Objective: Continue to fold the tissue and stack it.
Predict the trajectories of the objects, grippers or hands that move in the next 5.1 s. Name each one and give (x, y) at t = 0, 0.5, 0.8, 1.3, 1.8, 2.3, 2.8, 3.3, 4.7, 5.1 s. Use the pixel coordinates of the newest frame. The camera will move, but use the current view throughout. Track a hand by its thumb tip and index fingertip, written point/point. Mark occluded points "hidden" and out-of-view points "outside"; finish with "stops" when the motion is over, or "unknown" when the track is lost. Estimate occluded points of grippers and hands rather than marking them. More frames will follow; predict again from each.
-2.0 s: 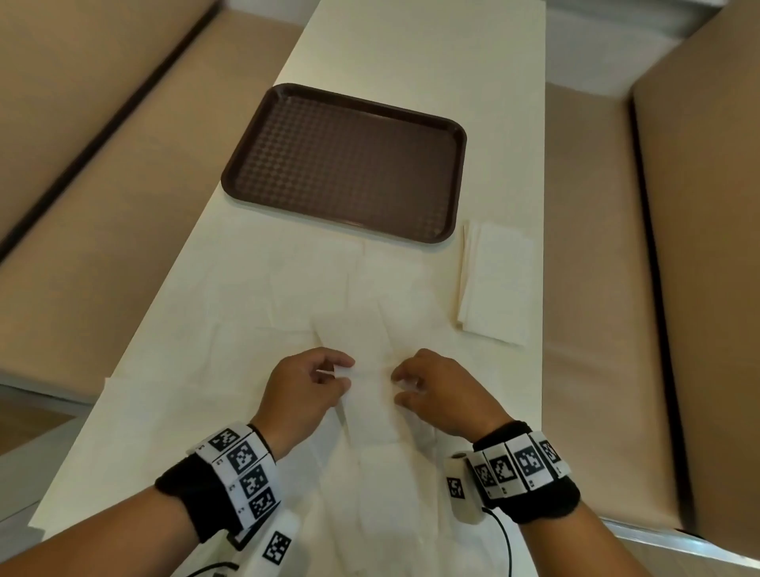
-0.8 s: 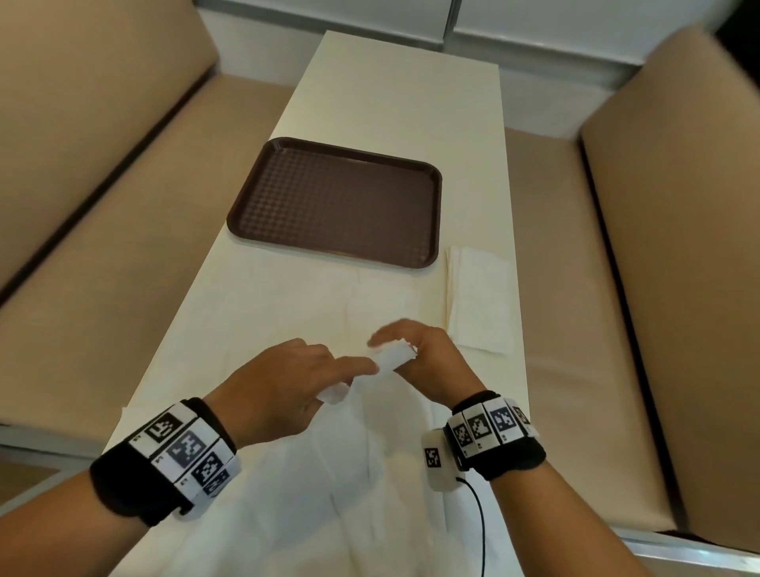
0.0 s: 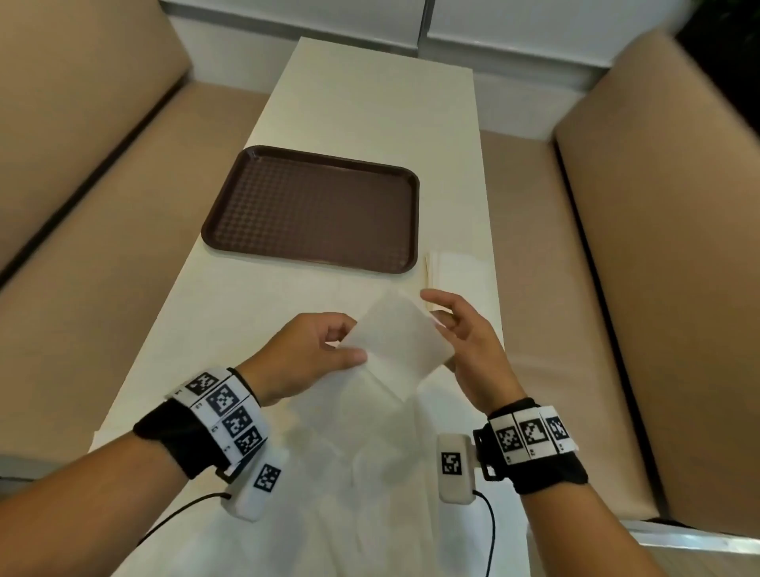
white paper tissue: (380, 363) (426, 326) (465, 302) stops
left hand: (364, 352)/(369, 342) (390, 325)/(387, 305) (313, 372)/(314, 354) (277, 398)/(271, 383) (206, 425)/(203, 396) (171, 460)/(173, 437) (289, 436)/(298, 408) (295, 405)/(299, 402) (306, 354)/(294, 325) (313, 443)/(326, 418)
right hand: (423, 320)/(420, 299) (443, 324)/(437, 322) (479, 299)/(477, 299) (474, 290)/(476, 293) (427, 297)/(479, 278) (421, 296)/(455, 290) (392, 345)/(412, 331) (386, 379)/(394, 365) (369, 403)/(372, 380) (366, 403)/(372, 381)

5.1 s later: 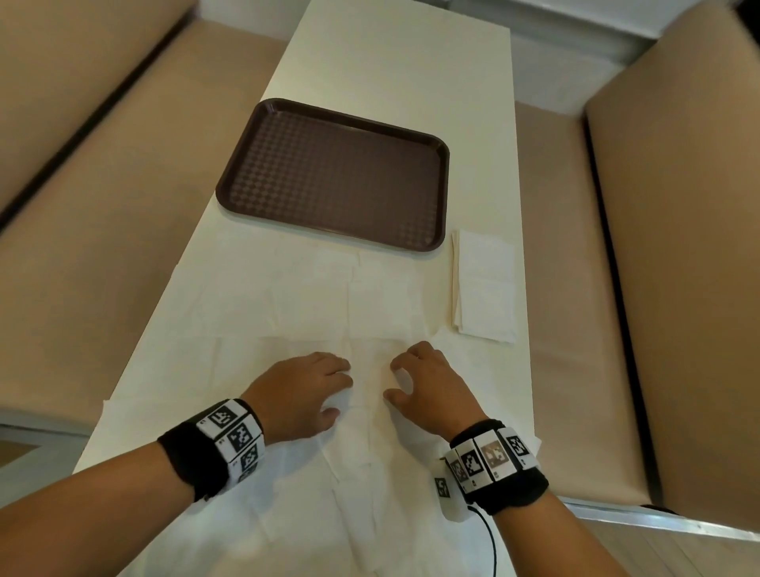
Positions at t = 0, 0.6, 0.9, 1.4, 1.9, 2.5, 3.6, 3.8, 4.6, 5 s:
white paper tissue: (354, 390) (354, 350) (339, 312) (369, 305) (377, 332) (391, 381) (485, 283) stops
left hand: (330, 424)/(343, 400) (308, 301)/(320, 296) (314, 282)/(323, 268) (310, 309)/(329, 284) (321, 317)/(331, 299) (328, 349)/(364, 349) (445, 287)/(459, 249) (408, 313)/(418, 297) (406, 407)/(399, 354) (402, 403)/(406, 370)
right hand: (385, 387)/(391, 364) (422, 353)/(423, 326) (387, 348)/(393, 319) (402, 329)/(402, 307) (428, 348)/(427, 325) (468, 356)/(460, 363) (490, 290)/(484, 289) (497, 286)/(498, 294) (483, 292)/(499, 270) (471, 337)/(470, 324)

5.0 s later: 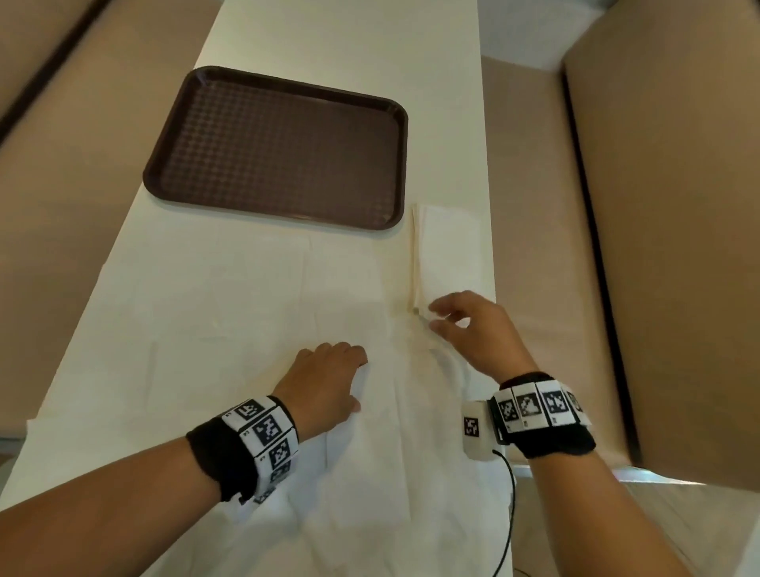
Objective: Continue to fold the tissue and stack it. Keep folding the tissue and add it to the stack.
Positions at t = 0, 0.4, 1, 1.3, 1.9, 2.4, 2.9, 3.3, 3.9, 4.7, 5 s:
white paper tissue: (366, 434) (361, 405) (340, 412) (364, 422) (382, 320) (386, 347) (397, 312) (418, 288) (457, 261) (454, 262) (453, 267)
left hand: (361, 395)/(366, 359) (355, 353)/(355, 355) (332, 386)/(353, 388) (339, 397)/(359, 402) (363, 326)/(377, 272) (364, 292)/(379, 276) (381, 292)/(392, 253) (401, 291)/(404, 235) (367, 365)/(373, 347) (404, 433)/(437, 389) (409, 442)/(462, 401)
right hand: (431, 321)/(430, 307) (402, 378)/(400, 353) (382, 350)/(372, 346) (374, 348)/(368, 344) (395, 320)/(384, 310) (411, 317)/(395, 318) (418, 309)/(426, 319) (434, 293)/(432, 299) (475, 265)/(471, 267) (464, 265)/(488, 254) (470, 260)/(507, 255)

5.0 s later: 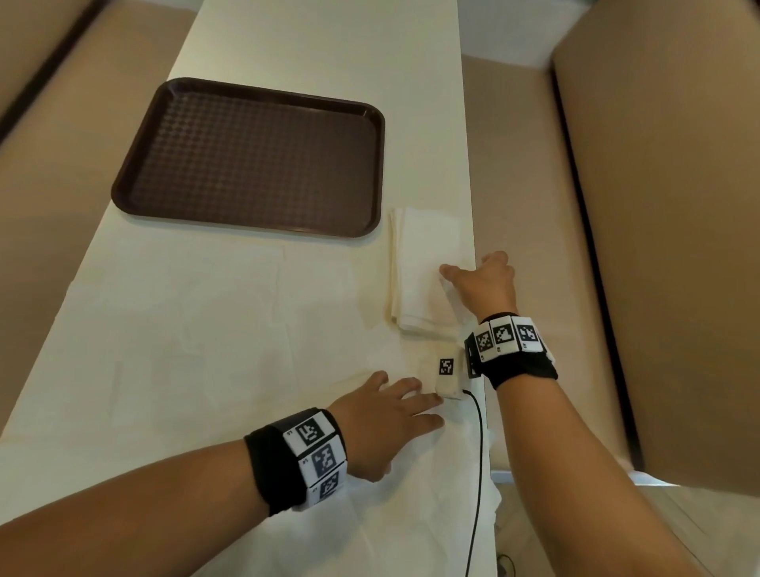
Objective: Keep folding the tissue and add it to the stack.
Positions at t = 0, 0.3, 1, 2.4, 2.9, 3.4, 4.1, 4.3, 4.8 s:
white paper tissue: (427, 450) (433, 458) (379, 443) (314, 447) (302, 448) (315, 415) (299, 374) (278, 341) (264, 327)
left hand: (386, 458)/(441, 413) (386, 450)/(438, 414) (331, 447)/(347, 460) (309, 416)/(316, 425) (292, 407)/(325, 382) (237, 426)/(259, 398) (264, 357)/(272, 330) (250, 321)/(251, 306) (219, 317)/(239, 291)
right hand: (448, 265)/(488, 258) (451, 272)/(483, 264) (430, 292)/(439, 284) (336, 365)/(314, 360) (299, 344)/(296, 335) (366, 363)/(338, 363) (359, 328)/(348, 315) (384, 334)/(342, 329) (350, 399)/(319, 344)

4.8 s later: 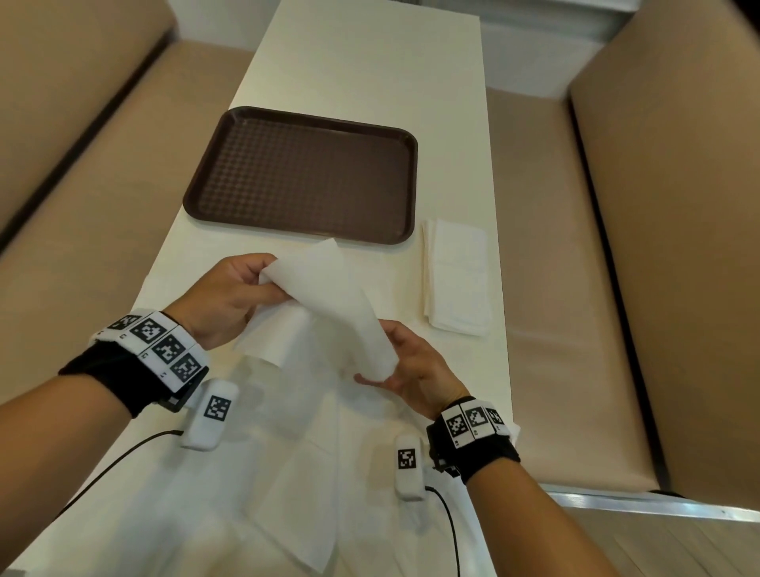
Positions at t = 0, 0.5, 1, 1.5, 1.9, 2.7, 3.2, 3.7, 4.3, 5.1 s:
white paper tissue: (323, 309) (329, 333) (326, 337) (332, 336) (391, 329) (454, 262) (461, 266) (453, 266) stops
white paper tissue: (294, 490) (294, 490) (294, 490) (294, 490) hidden hidden (309, 360) (292, 353) (291, 296) (327, 310)
left hand: (294, 294)/(300, 279) (289, 299)/(295, 291) (276, 317)/(291, 318) (268, 321)/(285, 327) (354, 333)/(376, 336) (395, 274)/(421, 240) (286, 339)/(296, 312) (288, 308)/(278, 314) (303, 243)/(306, 249) (312, 248)/(309, 240)
right hand: (390, 380)/(362, 331) (414, 304)/(372, 304) (386, 341)/(381, 330) (382, 319)/(384, 292) (391, 311)/(388, 270) (457, 282)/(454, 283) (471, 277)/(484, 270) (455, 270)/(473, 252) (348, 318)/(341, 288) (341, 306)/(333, 287)

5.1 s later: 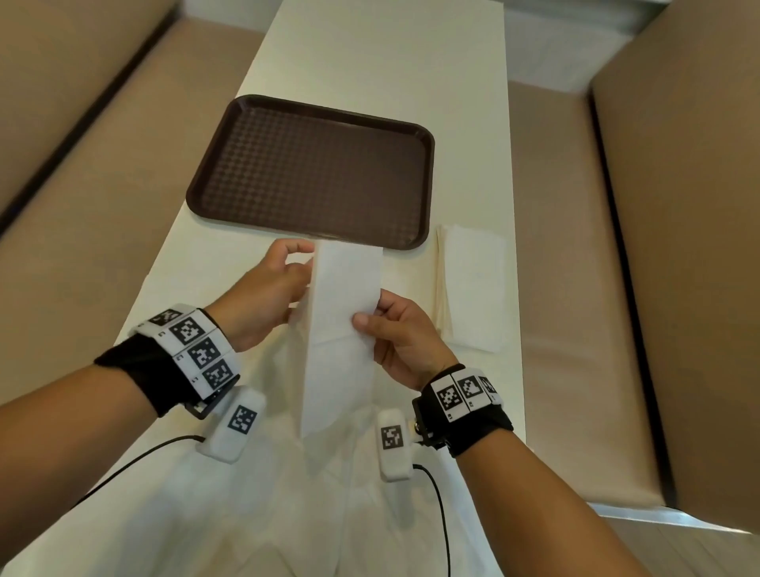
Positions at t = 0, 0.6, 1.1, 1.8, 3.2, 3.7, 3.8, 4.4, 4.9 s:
white paper tissue: (341, 333) (365, 309) (459, 280) (477, 277) stops
white paper tissue: hidden hidden hidden (348, 404) (338, 391) (359, 360) (360, 363) (357, 345) (398, 318)
left hand: (324, 259)/(321, 249) (351, 267)/(368, 271) (401, 263)/(405, 271) (326, 374)/(334, 351) (339, 366)/(352, 337) (314, 357)/(339, 274) (313, 360)/(348, 302) (348, 299)/(352, 292) (391, 309)/(388, 320)
right hand: (353, 322)/(344, 300) (375, 293)/(387, 288) (464, 287)/(462, 283) (436, 307)/(459, 276) (345, 390)/(354, 380) (380, 339)/(386, 337) (382, 339)/(387, 336) (386, 341)/(384, 340) (383, 344)/(371, 332)

